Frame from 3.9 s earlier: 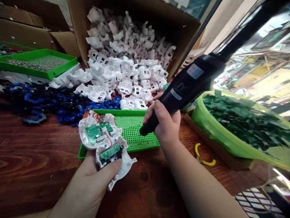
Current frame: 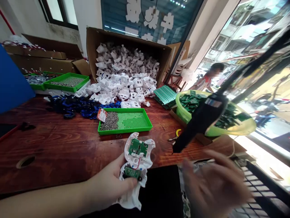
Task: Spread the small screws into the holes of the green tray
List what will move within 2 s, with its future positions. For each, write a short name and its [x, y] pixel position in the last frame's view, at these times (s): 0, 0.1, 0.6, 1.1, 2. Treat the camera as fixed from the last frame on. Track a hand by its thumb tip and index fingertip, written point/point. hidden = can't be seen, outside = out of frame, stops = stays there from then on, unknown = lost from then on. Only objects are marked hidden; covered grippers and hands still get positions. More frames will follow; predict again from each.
white plastic shell with circuit boards: [135, 165] [138, 173] [137, 196] [134, 193] [137, 193]
left hand: [144, 177]/[144, 156] [143, 189]/[144, 167] [140, 215]/[146, 184] [140, 208]/[147, 176] [139, 213]/[150, 198]
right hand: [179, 160]/[197, 156] [168, 180]/[160, 174] [157, 216]/[142, 200] [151, 210]/[138, 199] [156, 199]/[144, 197]

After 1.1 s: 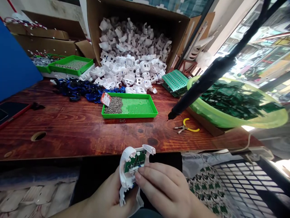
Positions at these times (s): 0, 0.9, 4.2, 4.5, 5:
left hand: [139, 185]/[148, 159] [138, 190]/[150, 179] [133, 112]/[132, 113] [128, 107]/[127, 113] [114, 118]/[122, 120]
right hand: [150, 190]/[137, 178] [155, 180]/[143, 177] [150, 116]/[146, 110] [150, 104]/[147, 101] [140, 105]/[138, 105]

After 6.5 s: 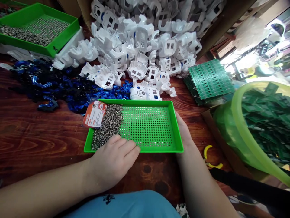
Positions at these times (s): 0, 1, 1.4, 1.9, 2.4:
left hand: [133, 151]/[138, 152] [145, 125]/[141, 128] [121, 176]/[132, 172] [117, 171]/[122, 167] [113, 170]/[123, 170]

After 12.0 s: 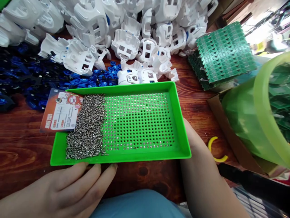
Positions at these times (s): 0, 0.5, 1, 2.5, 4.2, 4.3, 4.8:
green perforated tray with screws: hidden hidden [125, 120] [137, 113] [195, 134] [191, 134] [172, 129]

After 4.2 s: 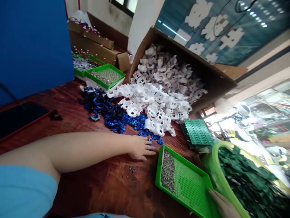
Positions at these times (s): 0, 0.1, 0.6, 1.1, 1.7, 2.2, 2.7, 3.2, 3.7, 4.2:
green perforated tray with screws: [187, 183] [184, 181] [170, 169] [164, 160] [159, 157] [151, 152] [142, 147] [139, 149] [143, 146] [143, 146]
small orange and white card: [163, 156] [163, 156] [163, 156] [163, 156] [163, 156] [163, 156] [163, 156] [163, 156] [122, 130] [127, 132]
left hand: [147, 160]/[156, 156] [148, 154]/[156, 149] [144, 139]/[150, 138] [128, 168]/[132, 150] [125, 194]/[131, 176] [110, 153]/[115, 146] [121, 133]/[123, 129] [117, 133]/[125, 126] [112, 130]/[120, 127] [117, 136]/[123, 130]
right hand: [214, 196]/[206, 193] [210, 191]/[205, 189] [190, 169]/[186, 171] [183, 162]/[181, 165] [179, 160]/[178, 164] [173, 154]/[171, 159] [167, 150]/[164, 153] [166, 151]/[166, 151] [119, 123]/[128, 121] [130, 127]/[134, 121]

